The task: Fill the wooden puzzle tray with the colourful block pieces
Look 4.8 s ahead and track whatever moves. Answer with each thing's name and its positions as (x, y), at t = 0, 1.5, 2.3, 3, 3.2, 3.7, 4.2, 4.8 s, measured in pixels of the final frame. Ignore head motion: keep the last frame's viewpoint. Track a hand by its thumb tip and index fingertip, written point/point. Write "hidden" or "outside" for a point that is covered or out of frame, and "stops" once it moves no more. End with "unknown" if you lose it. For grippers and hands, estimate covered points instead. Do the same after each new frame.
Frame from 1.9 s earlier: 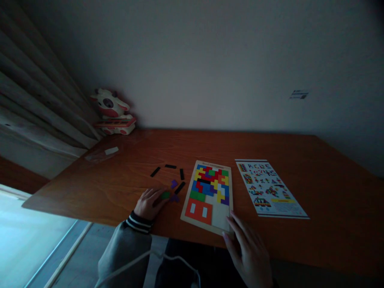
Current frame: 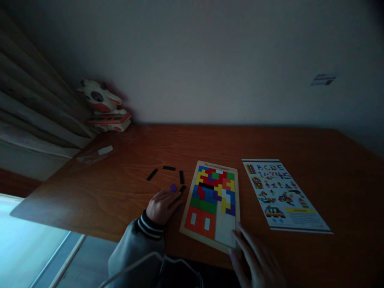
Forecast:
black bar piece: (182, 190) (182, 188) (180, 189) (180, 193) (180, 193) (192, 199) (217, 221) (217, 209)
left hand: (181, 200)/(181, 193) (176, 200)/(185, 197) (184, 197)/(184, 189) (181, 201)/(182, 186) (181, 199)/(182, 184) (194, 209)/(195, 191) (219, 232)/(221, 219) (222, 233)/(219, 207)
right hand: (233, 253)/(234, 232) (233, 256)/(233, 235) (232, 255)/(233, 234) (243, 239)/(243, 219) (243, 240)/(246, 219) (244, 239)/(247, 220) (244, 238)/(246, 221) (242, 237)/(243, 221)

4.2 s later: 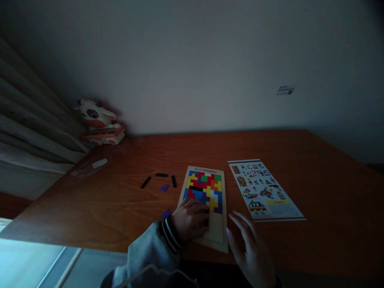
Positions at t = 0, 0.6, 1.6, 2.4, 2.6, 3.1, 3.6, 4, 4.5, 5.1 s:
black bar piece: (206, 220) (206, 209) stops
black bar piece: (146, 182) (146, 182) (152, 184) (162, 180) (157, 182) (158, 182) (160, 180) (170, 189) (186, 202) (210, 223)
black bar piece: (162, 174) (162, 174) (162, 174) (163, 175) (163, 179) (162, 179) (163, 179) (170, 187) (183, 200) (204, 222)
black bar piece: (174, 182) (174, 182) (174, 182) (174, 182) (174, 182) (172, 181) (187, 195) (208, 215) (207, 232) (209, 232)
left hand: (209, 230)/(210, 218) (211, 230)/(208, 207) (152, 186)/(155, 182) (164, 180)/(168, 178) (164, 181)/(167, 177) (162, 180)/(167, 177) (161, 178)/(166, 176) (164, 183)/(170, 180) (197, 218)/(204, 216) (208, 225)/(212, 220)
right hand: (229, 232)/(230, 216) (229, 232)/(229, 216) (228, 234)/(229, 217) (215, 222)/(214, 209) (179, 191)/(181, 185) (172, 182)/(176, 177) unknown

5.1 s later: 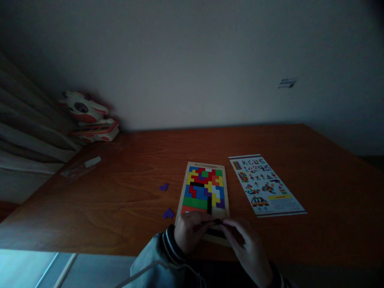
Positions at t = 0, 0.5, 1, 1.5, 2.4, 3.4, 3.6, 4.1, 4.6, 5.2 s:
black bar piece: (215, 222) (215, 224) (214, 227) (213, 230) (217, 227) stops
black bar piece: (208, 222) (210, 213) (210, 213) (212, 214) (217, 220) stops
purple block piece: (164, 187) (164, 187) (164, 187) (164, 187) (164, 187) (164, 187) (164, 187) (164, 187) (164, 187) (158, 197)
left hand: (213, 224)/(217, 219) (207, 214)/(210, 213) (208, 215)/(211, 214) (209, 218)/(211, 214) (215, 238)/(215, 226) (213, 243)/(213, 228) (212, 240)/(213, 228) (213, 239)/(214, 220) (174, 206)/(178, 193) (156, 205)/(160, 200)
right hand: (223, 229)/(222, 223) (223, 225)/(226, 224) (221, 231)/(218, 224) (220, 233)/(216, 223) (224, 223)/(221, 217) (224, 240)/(218, 228) (224, 240)/(217, 228) (224, 238)/(217, 227) (225, 240)/(221, 228) (169, 230)/(161, 220)

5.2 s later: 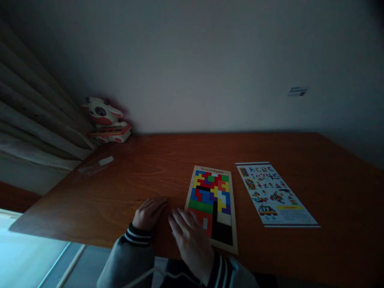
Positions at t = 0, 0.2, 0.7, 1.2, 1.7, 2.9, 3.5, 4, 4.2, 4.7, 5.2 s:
purple block piece: (165, 198) (163, 202) (165, 202) (166, 205) (168, 201) (226, 212) (221, 217) stops
purple block piece: hidden hidden hidden hidden hidden (236, 215) (232, 216) (228, 212) (226, 213) stops
left hand: (163, 205)/(167, 200) (162, 204)/(164, 199) (165, 206)/(168, 202) (166, 206)/(169, 204) (167, 208)/(171, 205) (223, 225)/(229, 224) (223, 233)/(224, 225) (221, 230)/(223, 225) (221, 230)/(223, 225) (190, 220)/(193, 209) (189, 224)/(187, 210)
right hand: (174, 231)/(167, 220) (170, 232)/(165, 227) (167, 236)/(163, 232) (168, 231)/(165, 230) (168, 237)/(160, 234) (240, 221)/(238, 218) (237, 220)/(233, 213) (229, 214)/(229, 209) (230, 215)/(229, 211) (230, 233)/(238, 214) (225, 242)/(234, 218)

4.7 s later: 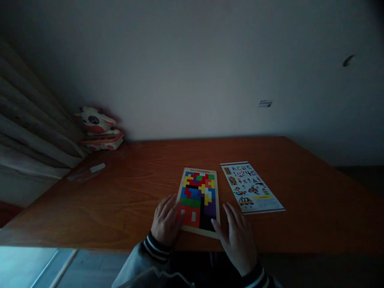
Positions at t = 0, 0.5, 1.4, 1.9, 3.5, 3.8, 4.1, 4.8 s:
wooden puzzle tray: (199, 199) (198, 200) (197, 200) (198, 201) (179, 183) (157, 190) (157, 189) (207, 180)
assembled colourful block pieces: (199, 198) (198, 198) (197, 199) (198, 200) (178, 182) (172, 184) (168, 185) (157, 188)
left hand: (180, 214)/(183, 204) (180, 218)/(178, 207) (176, 220)/(178, 210) (176, 218)/(179, 209) (144, 218)/(146, 208) (122, 212)/(122, 206) (135, 206)/(131, 199) (179, 228)/(179, 208)
right hand: (215, 222)/(222, 206) (212, 231)/(219, 210) (211, 235)/(218, 210) (211, 234)/(218, 210) (169, 208)/(176, 192) (144, 218)/(151, 200) (149, 212)/(163, 190) (199, 205)/(207, 189)

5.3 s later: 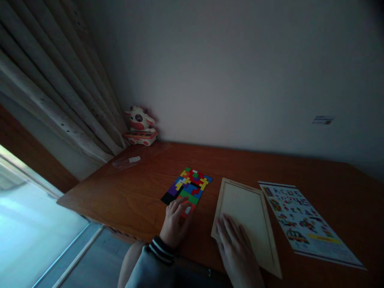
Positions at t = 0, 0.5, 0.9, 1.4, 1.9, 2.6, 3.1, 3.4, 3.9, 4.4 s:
wooden puzzle tray: (245, 218) (224, 207) (227, 204) (228, 200) stops
left hand: (190, 212)/(192, 205) (182, 208)/(184, 201) (188, 214)/(191, 209) (216, 227)/(220, 223) (220, 214)/(223, 216) (217, 216)/(220, 215) (183, 199)/(182, 194) (179, 205)/(179, 201) (187, 217)/(188, 206) (185, 207)/(187, 202)
right hand: (221, 238)/(216, 217) (200, 232)/(200, 215) (209, 229)/(206, 216) (218, 229)/(213, 214) (233, 225)/(225, 214) (236, 214)/(231, 211) unknown

